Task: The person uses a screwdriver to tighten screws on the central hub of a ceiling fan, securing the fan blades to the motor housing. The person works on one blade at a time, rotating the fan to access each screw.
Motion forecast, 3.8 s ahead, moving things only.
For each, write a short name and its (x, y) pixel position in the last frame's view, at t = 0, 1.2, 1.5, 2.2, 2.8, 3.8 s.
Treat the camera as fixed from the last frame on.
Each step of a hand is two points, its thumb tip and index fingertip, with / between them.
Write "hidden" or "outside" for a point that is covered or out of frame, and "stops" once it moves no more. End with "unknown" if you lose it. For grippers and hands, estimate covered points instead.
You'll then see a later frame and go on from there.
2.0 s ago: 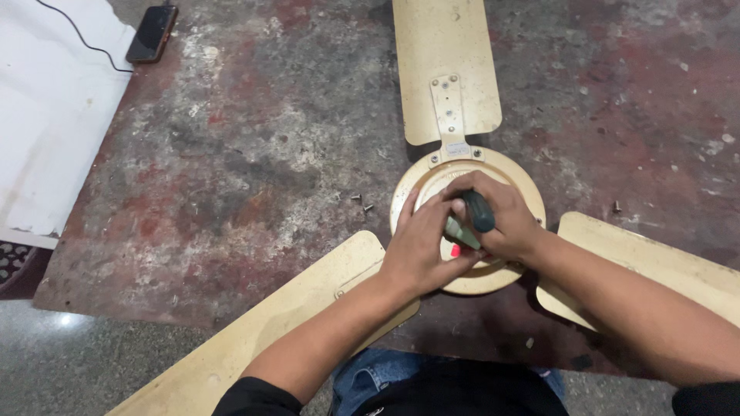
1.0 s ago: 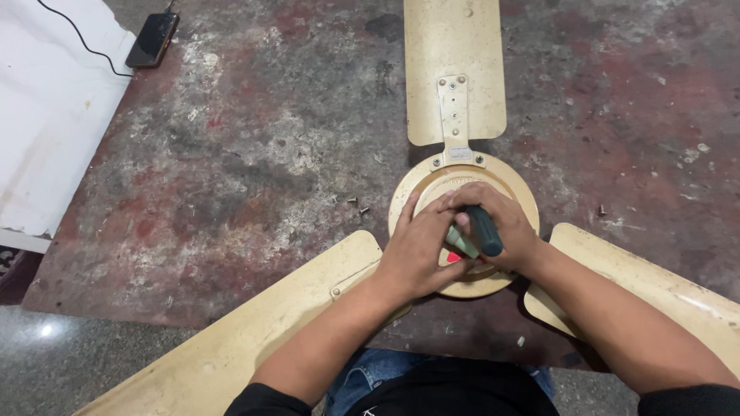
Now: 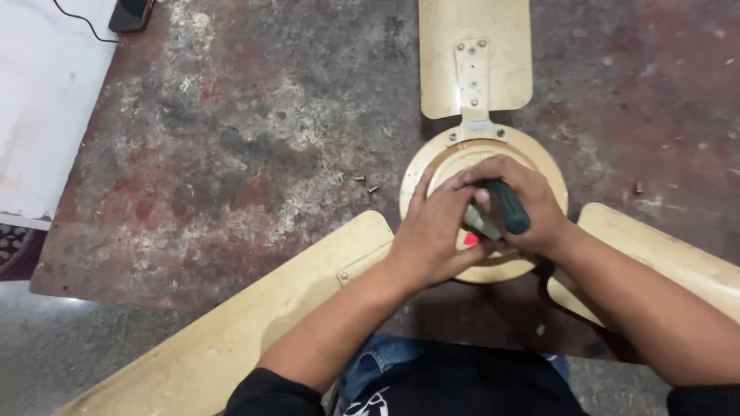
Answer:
dark green-handled screwdriver: (506, 205) (503, 213) (504, 214) (503, 216) (506, 216) (582, 118)
right hand: (477, 192)/(470, 180) (476, 200)/(474, 184) (476, 200)/(475, 184) (476, 202)/(474, 185) (476, 204)/(474, 188) (540, 127)/(581, 90)

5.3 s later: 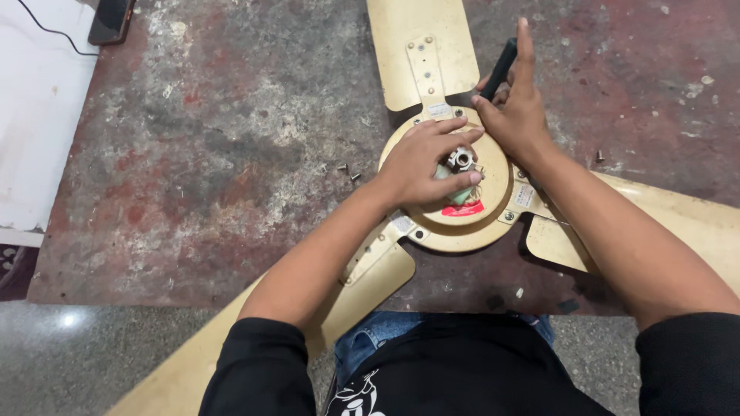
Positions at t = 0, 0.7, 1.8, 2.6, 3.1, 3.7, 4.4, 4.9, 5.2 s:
dark green-handled screwdriver: (495, 76) (516, 84) (465, 96) (513, 76) (489, 95) (493, 104) (482, 118) stops
small metal screw: (599, 156) (599, 156) (599, 156) (599, 156) hidden hidden hidden (350, 133) (344, 126)
small metal screw: (342, 168) (342, 168) (342, 168) (342, 168) (342, 168) (342, 168) (342, 168) (342, 168) (361, 155)
left hand: (477, 182)/(479, 133) (472, 195)/(462, 164) (466, 188)/(465, 158) (618, 195)/(618, 187) (605, 152)/(603, 153) (434, 133)/(439, 101) (346, 152)/(347, 143) (346, 155)/(343, 145) (362, 165)/(358, 157)
right hand: (478, 100)/(531, 30) (494, 101)/(564, 64) (471, 88)/(486, 75) (490, 86)/(553, 54) (465, 106)/(516, 75) (475, 112)/(521, 85) (468, 124)/(503, 106) (472, 122)/(512, 106) (473, 121)/(516, 99)

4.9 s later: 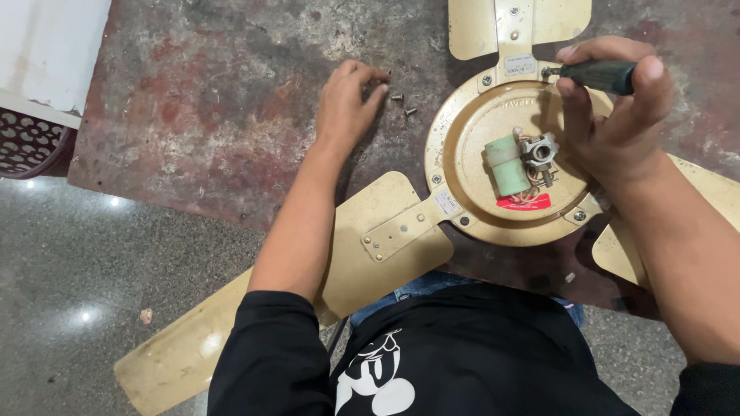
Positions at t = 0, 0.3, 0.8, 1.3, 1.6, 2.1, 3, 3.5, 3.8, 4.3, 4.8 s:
dark green-handled screwdriver: (590, 75) (594, 72) (583, 77) (580, 80) (580, 81) (579, 79) (590, 79) (595, 76) (593, 79) (601, 78) (609, 62)
small metal screw: (387, 74) (375, 64) stops
small metal screw: (397, 97) (402, 97) (396, 88) (388, 78) (382, 70) stops
small metal screw: (410, 111) (410, 111) (410, 111) (410, 111) (410, 111) (438, 90) (415, 68) (399, 68) (389, 67) (371, 67) (411, 83)
left hand: (384, 90)/(383, 76) (403, 106)/(399, 95) (402, 103)/(403, 94) (406, 91)/(406, 74) (426, 144)/(443, 122) (442, 167)/(461, 117) (440, 152)/(468, 100) (398, 91)/(400, 72) (386, 85)/(382, 54) (386, 70)/(379, 39) (557, 191)/(566, 106)
right hand: (566, 73)/(649, 71) (567, 71)/(662, 59) (555, 76)/(632, 72) (557, 80)/(628, 75) (556, 79)/(632, 71) (556, 80)/(632, 75) (566, 77)/(659, 76) (570, 73)/(672, 74) (564, 78)/(661, 78) (572, 74)/(669, 71) (578, 66)/(674, 53)

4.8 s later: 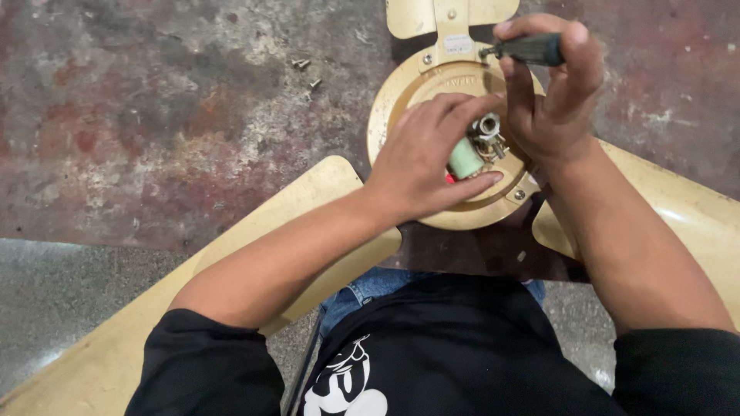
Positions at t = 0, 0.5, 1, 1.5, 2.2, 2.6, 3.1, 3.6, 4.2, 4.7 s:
dark green-handled screwdriver: (526, 50) (541, 5) outside outside (550, 11) (550, 13) (554, 14) outside outside outside
cream three-blade ceiling fan: (458, 136) (475, 134) (477, 129) (473, 130) (466, 134) (466, 134) (466, 134) (464, 135) (462, 129) (468, 134)
small metal screw: (314, 83) (314, 83) (314, 83) (314, 83) (341, 85) (317, 67) (313, 77) stops
left hand: (499, 178)/(496, 95) (496, 161)/(490, 93) (494, 162)/(495, 95) (491, 160)/(489, 91) (356, 90)/(340, 67) (310, 73)/(315, 63) (413, 70)/(392, 16) (489, 151)/(481, 86) (492, 151)/(488, 76) (492, 146)/(490, 75)
right hand: (502, 56)/(577, 37) (532, 7)/outside (525, 1)/outside (520, 4)/outside (519, 19)/outside (515, 26)/outside (518, 24)/outside outside outside outside

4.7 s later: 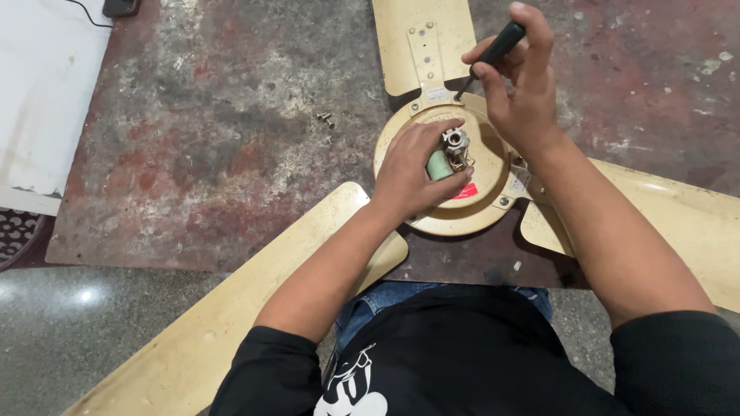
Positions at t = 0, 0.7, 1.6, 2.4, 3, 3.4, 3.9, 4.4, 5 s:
dark green-handled screwdriver: (491, 55) (477, 55) (481, 55) (482, 37) (473, 36) (458, 54) (466, 40) (453, 69) (457, 47)
right hand: (480, 63)/(517, 21) (456, 61)/(486, 17) (477, 52)/(487, 10) (470, 20)/outside (456, 29)/(473, 6) outside/(453, 11) outside/(455, 10) outside/(438, 27) (448, 1)/(450, 18)

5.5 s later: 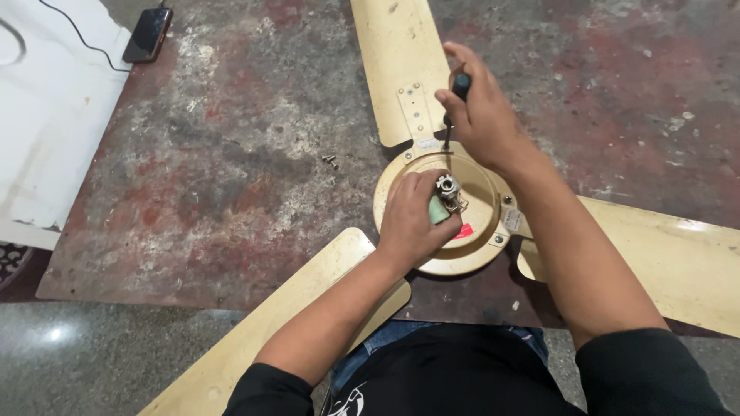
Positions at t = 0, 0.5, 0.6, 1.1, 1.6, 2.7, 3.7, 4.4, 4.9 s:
dark green-handled screwdriver: (456, 104) (461, 101) (467, 98) (465, 99) (462, 104) (469, 111) (469, 111) (471, 108) (469, 103)
right hand: (440, 93)/(453, 44) (457, 86)/(473, 61) (464, 85)/(484, 58) (460, 89)/(475, 56) (449, 108)/(471, 69) (454, 102)/(482, 78) (462, 103)/(486, 78) (457, 100)/(488, 70) (464, 98)/(487, 64)

